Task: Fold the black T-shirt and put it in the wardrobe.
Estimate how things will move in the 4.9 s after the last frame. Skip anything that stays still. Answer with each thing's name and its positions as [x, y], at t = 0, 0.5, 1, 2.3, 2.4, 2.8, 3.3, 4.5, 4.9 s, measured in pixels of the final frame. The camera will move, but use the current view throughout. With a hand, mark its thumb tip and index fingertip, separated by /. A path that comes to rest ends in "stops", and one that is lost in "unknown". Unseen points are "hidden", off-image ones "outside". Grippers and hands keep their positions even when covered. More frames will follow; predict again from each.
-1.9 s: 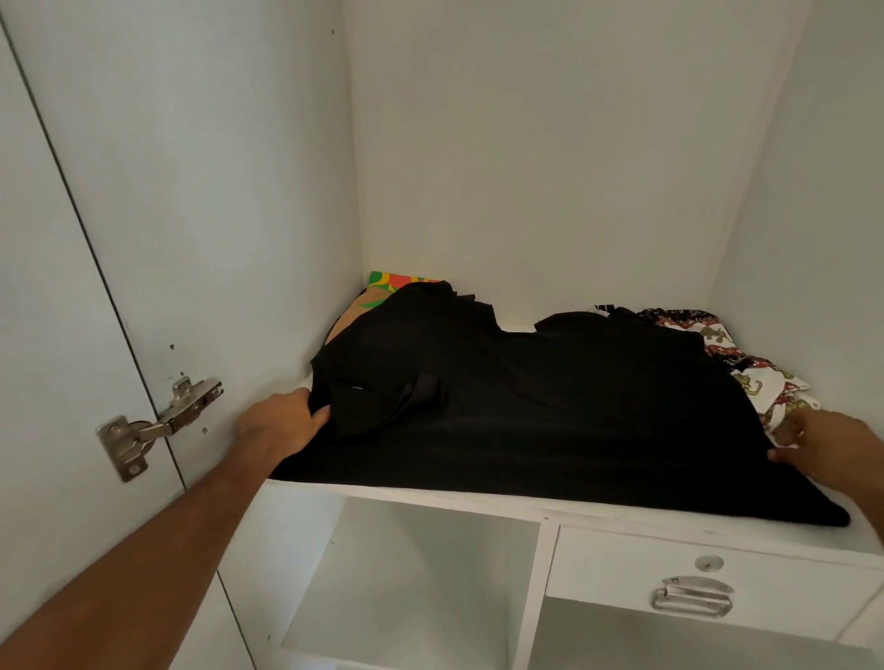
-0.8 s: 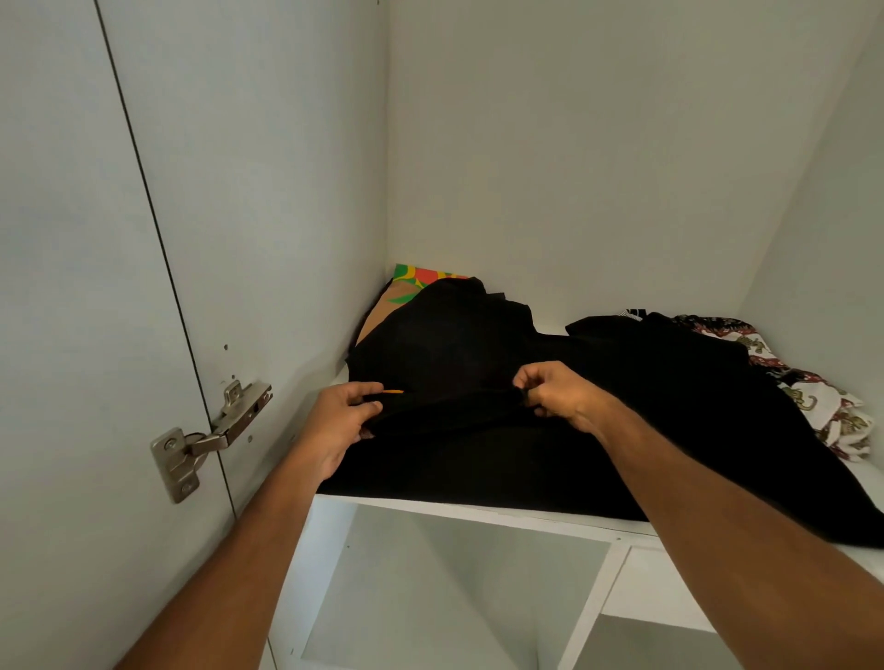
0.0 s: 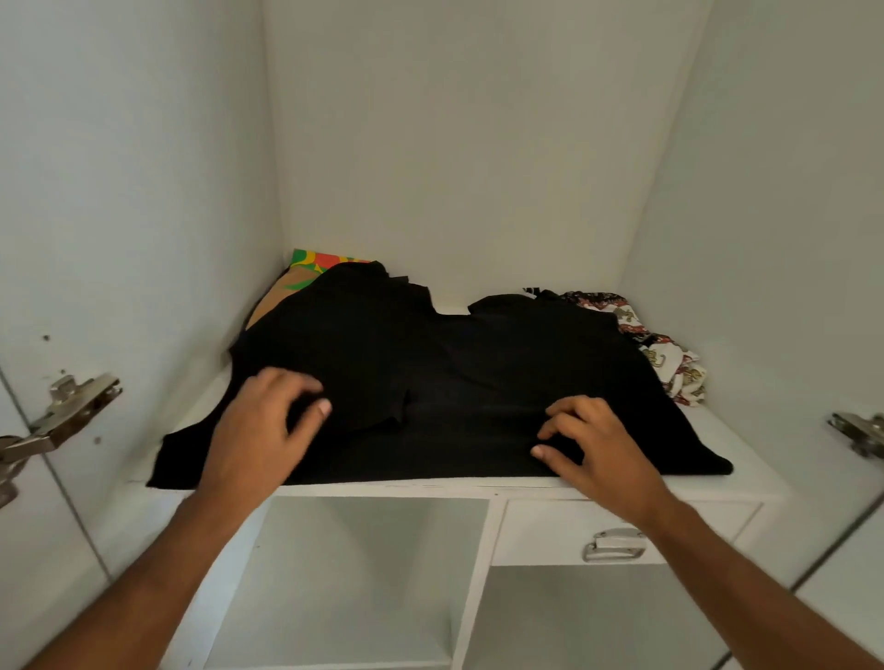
plain black T-shirt: [449, 394] [472, 407] [475, 406] [439, 415] [441, 411] [452, 417] [475, 431] [466, 437] [478, 444]
left hand: [318, 407]/[313, 393] [344, 440]/[346, 435] [460, 448]/[461, 423] [331, 291]/[312, 287] [329, 290]/[317, 288] [308, 266]/[302, 266] [261, 315]/[253, 330] [243, 368]/[236, 352] [313, 376]/[306, 354]
right hand: [537, 454]/[539, 436] [619, 452]/[611, 451] [653, 408]/[658, 403] [588, 327]/[595, 321] [590, 324]/[599, 325] [613, 318]/[614, 318] [682, 356]/[676, 349] [400, 363]/[386, 351] [400, 378]/[396, 362]

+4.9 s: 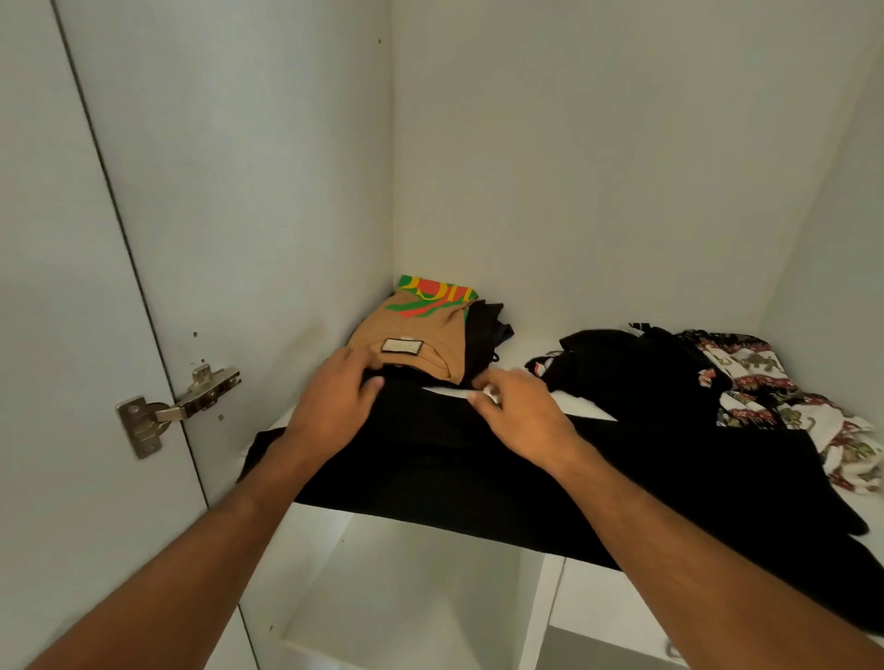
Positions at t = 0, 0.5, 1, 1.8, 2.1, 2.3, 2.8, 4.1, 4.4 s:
plain black T-shirt: [546, 483] [534, 478] [559, 487] [690, 502] [551, 482] [550, 482] [556, 484] [565, 487] [563, 479]
left hand: [389, 388]/[387, 368] [430, 439]/[414, 404] [580, 470]/[554, 418] [597, 344]/[609, 392] [455, 353]/[491, 399] [481, 421]/[482, 392] [506, 394]/[492, 347] [515, 475]/[490, 422] [527, 555]/[514, 456]
right hand: [468, 401]/[469, 385] [741, 489]/[766, 473] [754, 465]/[789, 475] [751, 283]/[767, 286] [524, 337]/[532, 346] [615, 420]/[628, 415] [674, 457]/[722, 497] [657, 464]/[686, 446] [665, 433]/[651, 424]

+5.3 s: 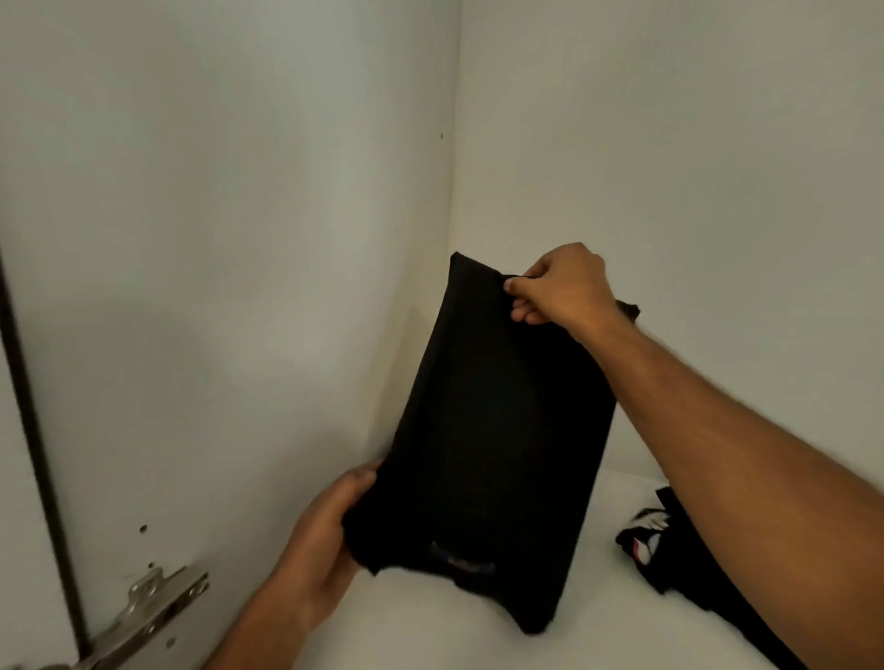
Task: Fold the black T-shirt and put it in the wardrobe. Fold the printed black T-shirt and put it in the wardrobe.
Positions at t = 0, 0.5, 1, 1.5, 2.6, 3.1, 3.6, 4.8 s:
plain black T-shirt: [500, 442] [453, 458] [476, 469] [404, 587] stops
black T-shirt with koi and lotus print: hidden hidden hidden [785, 604] [864, 342] [836, 404] [830, 485] hidden
left hand: [385, 478]/[405, 468] [396, 485]/[378, 434] [435, 536]/[416, 461] [525, 572]/[521, 499] outside/[785, 580] outside/[821, 467] [777, 446]/[582, 380] unknown
right hand: [507, 286]/[518, 291] [464, 409]/[489, 388] [490, 435]/[509, 418] [721, 542]/[760, 541] outside outside outside unknown

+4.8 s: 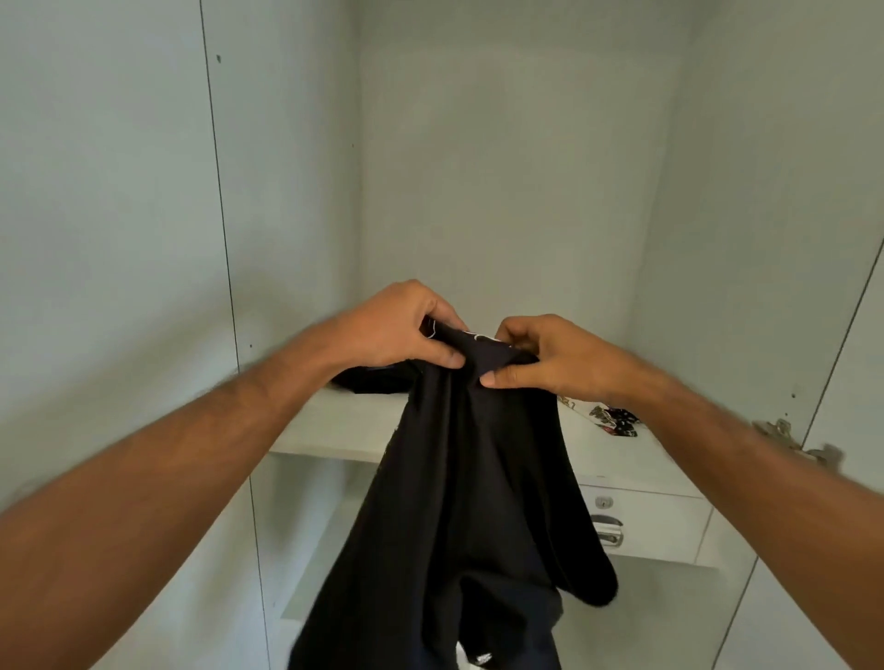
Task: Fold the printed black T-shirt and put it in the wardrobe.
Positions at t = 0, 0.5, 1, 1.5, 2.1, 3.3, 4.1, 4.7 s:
black T-shirt with koi and lotus print: [463, 511] [511, 533] [485, 496] [505, 509] [485, 521] [500, 517] [477, 515] [440, 508]
left hand: [459, 365]/[474, 343] [471, 357]/[479, 358] [466, 328]/[464, 337] [559, 492]/[559, 453] [517, 365]/[533, 389] [490, 367]/[489, 352] [523, 268]/[524, 264] [422, 261]/[420, 254]
right hand: [481, 380]/[494, 365] [516, 366]/[508, 369] [511, 313]/[519, 328] [511, 291]/[512, 299] [532, 337]/[540, 349] [568, 378]/[574, 355] [573, 521]/[578, 519] [573, 551]/[559, 539]

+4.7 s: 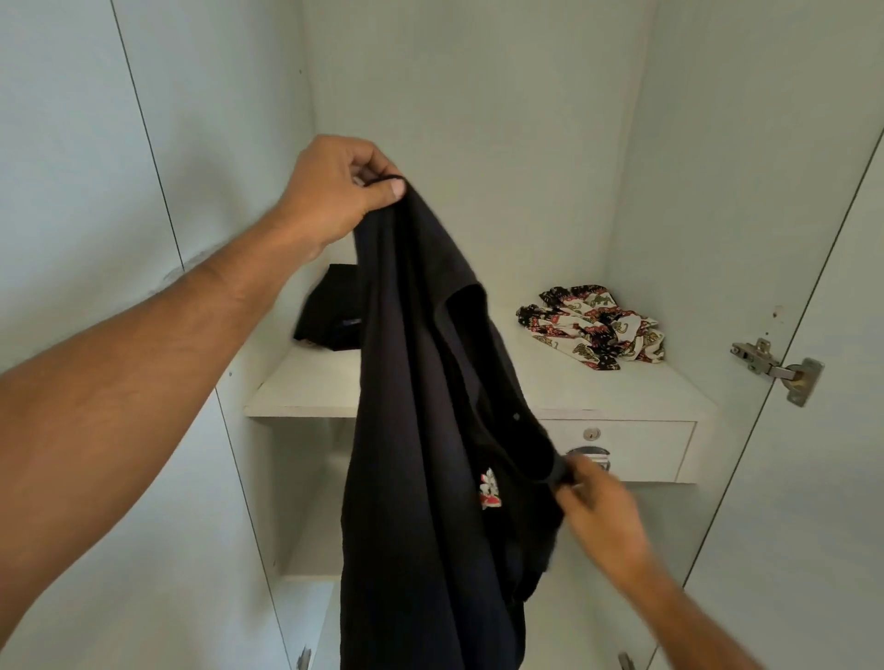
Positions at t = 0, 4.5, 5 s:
black T-shirt with koi and lotus print: [435, 456] [493, 289] [515, 134]
left hand: [394, 193]/[391, 186] [251, 110]/[253, 111] outside

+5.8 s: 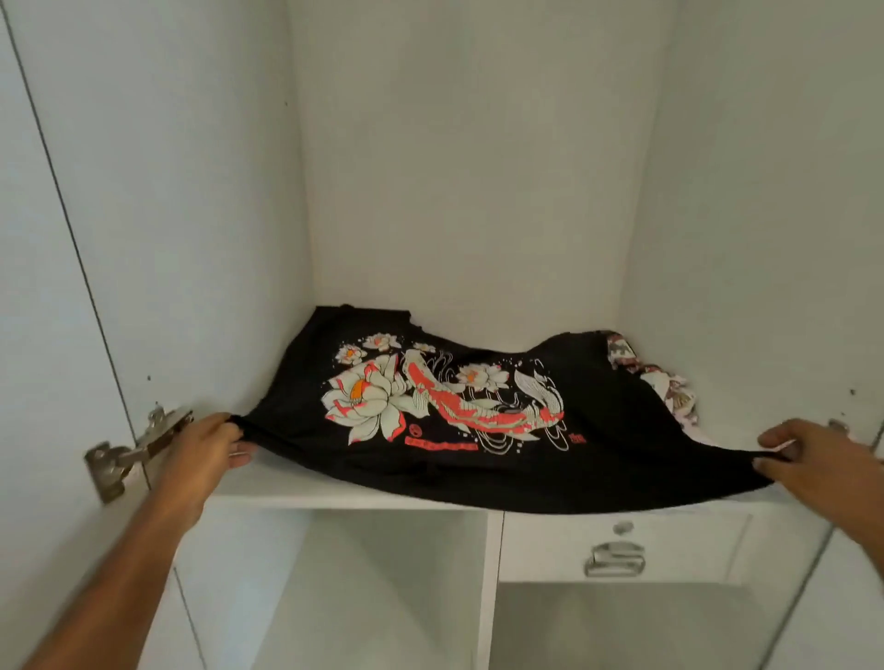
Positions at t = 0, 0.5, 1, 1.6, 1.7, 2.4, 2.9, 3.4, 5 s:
black T-shirt with koi and lotus print: [477, 414] [466, 421] [466, 419] [466, 444] [463, 452] [477, 453] [476, 469] [474, 467] [462, 447]
left hand: [229, 436]/[250, 433] [405, 487]/[402, 478] [424, 456]/[416, 455] [434, 555]/[423, 537] [430, 582]/[413, 558] [258, 491]/[245, 518] [208, 549]/[204, 556] [202, 515]/[227, 511] [300, 474]/[285, 440]
right hand: [760, 472]/[767, 457] [741, 525]/[746, 519] [772, 460]/[777, 468] [824, 491]/[833, 508] [818, 518]/[830, 536] [711, 525]/[724, 550] [757, 544]/[748, 534] [771, 503]/[758, 502] [624, 452]/[627, 430]

